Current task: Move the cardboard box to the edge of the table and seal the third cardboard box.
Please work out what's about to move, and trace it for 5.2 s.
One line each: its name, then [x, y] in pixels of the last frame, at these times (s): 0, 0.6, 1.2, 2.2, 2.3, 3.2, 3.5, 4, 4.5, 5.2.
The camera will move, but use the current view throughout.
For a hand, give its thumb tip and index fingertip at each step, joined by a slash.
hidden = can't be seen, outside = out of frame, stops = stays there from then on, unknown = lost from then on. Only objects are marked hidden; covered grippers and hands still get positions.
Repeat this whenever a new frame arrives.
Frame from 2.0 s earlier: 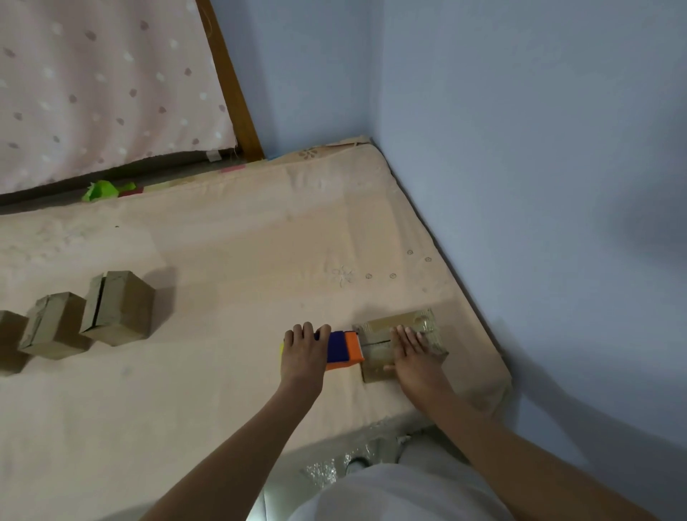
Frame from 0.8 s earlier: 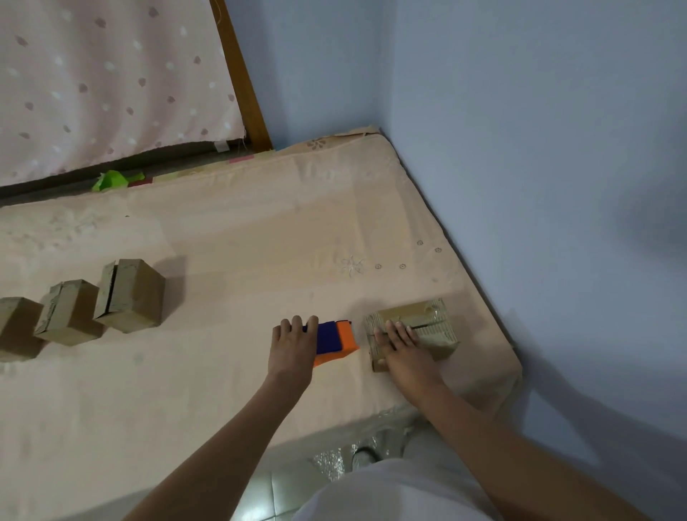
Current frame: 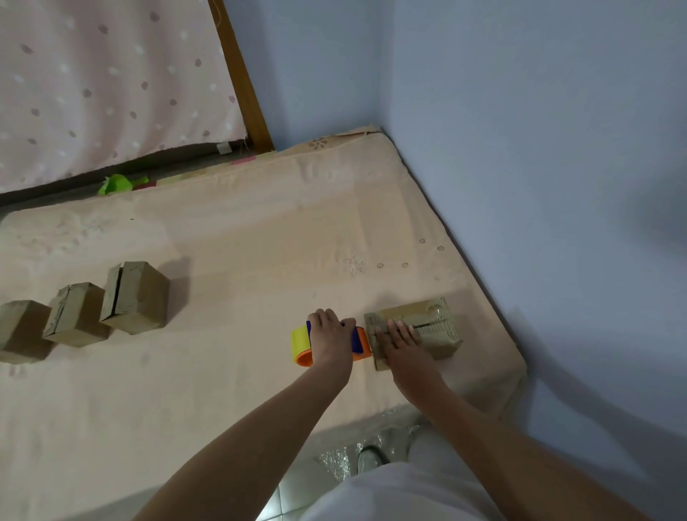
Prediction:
orange and blue tape dispenser: [331, 344] [310, 345] [338, 355] [330, 353] stops
left hand: [327, 357]/[335, 322] [320, 355]/[317, 326] [318, 362]/[319, 360] [372, 332]/[367, 330] [369, 332]/[365, 329] [383, 331]/[376, 337] [395, 332]/[378, 340] [399, 317]/[373, 336] [379, 325]/[373, 341] [384, 338]/[375, 347]
right hand: [407, 387]/[390, 347] [402, 373]/[387, 349] [385, 349]/[380, 318] [396, 341]/[376, 313] [397, 341]/[376, 313] [411, 326]/[445, 304] [413, 331]/[446, 307] [413, 317]/[450, 302] [438, 310]/[447, 309] [443, 322]/[445, 308]

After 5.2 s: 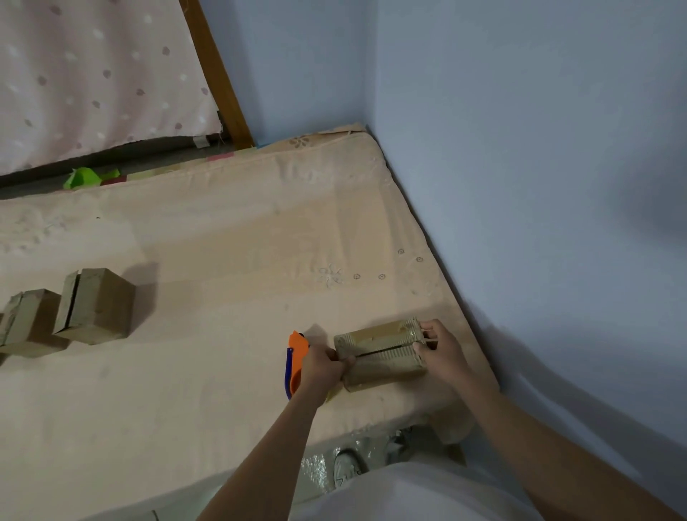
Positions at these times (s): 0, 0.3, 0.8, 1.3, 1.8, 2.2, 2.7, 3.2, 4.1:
small brown cardboard box: [381, 353] [381, 355] [384, 355] [383, 351] [369, 334] [364, 305] [362, 291] stops
left hand: [354, 359]/[344, 369] [370, 346]/[340, 357] [345, 348]/[340, 364] [336, 345]/[338, 348] [367, 338]/[341, 330] [360, 316]/[333, 295] [357, 308]/[340, 294] [356, 305]/[341, 300] [308, 350]/[287, 334]
right hand: [416, 344]/[418, 329] [397, 340]/[419, 330] [410, 332]/[418, 326] [401, 340]/[419, 321] [384, 337]/[398, 335] [381, 315]/[385, 309] [377, 300]/[376, 296] [381, 303]/[378, 300] [380, 301]/[376, 306]

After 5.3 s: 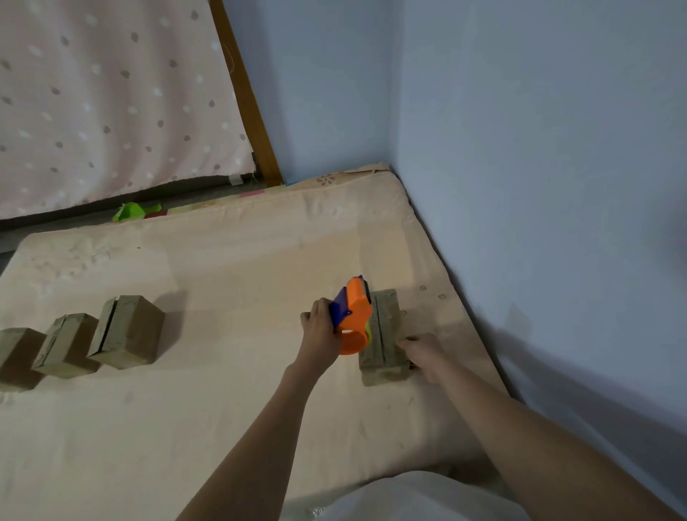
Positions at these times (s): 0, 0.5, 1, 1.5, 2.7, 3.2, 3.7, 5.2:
orange and blue tape dispenser: [350, 316] [359, 326] [363, 325] [353, 342] [324, 364] stops
left hand: [330, 329]/[336, 316] [347, 337]/[344, 315] [354, 335]/[345, 310] [341, 349]/[336, 321] [320, 376]/[311, 343] [320, 379]/[313, 346] [319, 379]/[314, 345] [314, 379]/[312, 343]
right hand: [395, 340]/[394, 344] [391, 303]/[387, 311] [391, 309]/[394, 309] [393, 330]/[395, 333] [412, 345]/[414, 350] [416, 352]/[417, 354] [410, 352]/[413, 361] [384, 358]/[408, 350]

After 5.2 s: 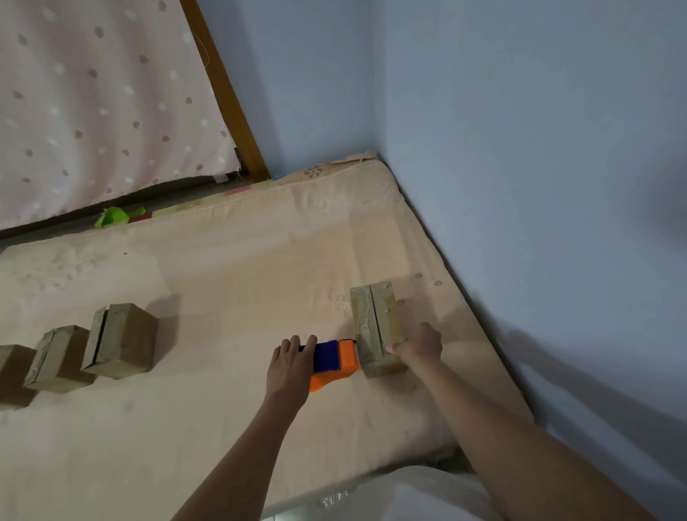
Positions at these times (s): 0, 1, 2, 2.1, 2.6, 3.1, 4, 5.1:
small brown cardboard box: [379, 328] [378, 328] [377, 326] [378, 326] [377, 326] [377, 328] [376, 325] [387, 348]
orange and blue tape dispenser: [324, 363] [308, 362] [317, 381] stops
left hand: [317, 374]/[312, 339] [300, 374]/[304, 341] [325, 358]/[324, 360] [352, 348]/[353, 354] [362, 345]/[366, 351] [363, 349]/[364, 350] [349, 330]/[345, 307] [352, 316]/[353, 315]
right hand: [385, 349]/[408, 339] [387, 346]/[406, 339] [388, 347]/[409, 340] [387, 346]/[408, 340] [386, 347]/[405, 342] [386, 347]/[406, 340] [408, 298]/[400, 314] [404, 308]/[400, 309]

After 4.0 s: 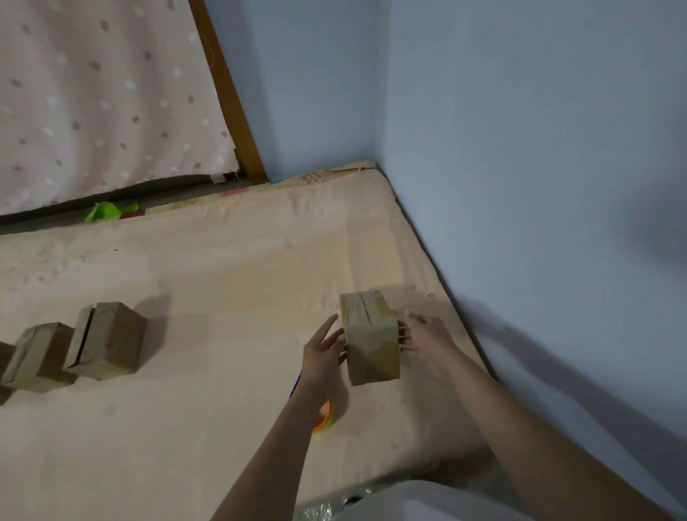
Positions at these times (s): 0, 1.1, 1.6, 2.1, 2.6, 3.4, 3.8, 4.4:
small brown cardboard box: [370, 336] [380, 360] [380, 358] [379, 359] stops
left hand: [343, 340]/[340, 317] [346, 326]/[347, 325] [347, 324]/[349, 324] [347, 324]/[348, 327] [348, 330]/[353, 333] [356, 330]/[354, 335] [363, 319]/[351, 334] [354, 333]/[355, 335]
right hand: [404, 311]/[394, 326] [398, 320]/[394, 321] [393, 319]/[391, 322] [393, 319]/[392, 325] [396, 324]/[392, 327] [392, 327]/[396, 330] [371, 317]/[393, 328] [393, 326]/[393, 332]

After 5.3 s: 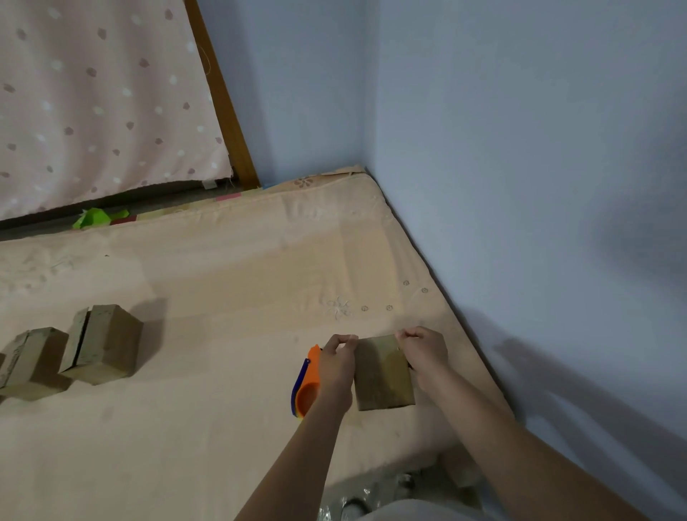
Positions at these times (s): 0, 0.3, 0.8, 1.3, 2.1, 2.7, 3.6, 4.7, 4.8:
small brown cardboard box: [383, 373] [385, 378] [382, 347] [386, 328] [390, 345] [390, 350] [386, 365] stops
left hand: [356, 338]/[357, 338] [352, 345]/[356, 343] [363, 331]/[354, 322] [379, 352]/[376, 322] [378, 325]/[371, 312] [378, 351]/[346, 355] [386, 370]/[361, 360] [305, 390]/[293, 366] [306, 398]/[291, 375]
right hand: [400, 329]/[397, 334] [401, 338]/[400, 339] [387, 325]/[396, 327] [407, 336]/[407, 326] [393, 368]/[403, 373] [402, 317]/[403, 326] [389, 366]/[395, 359] [389, 373]/[393, 360] [389, 372]/[393, 360]

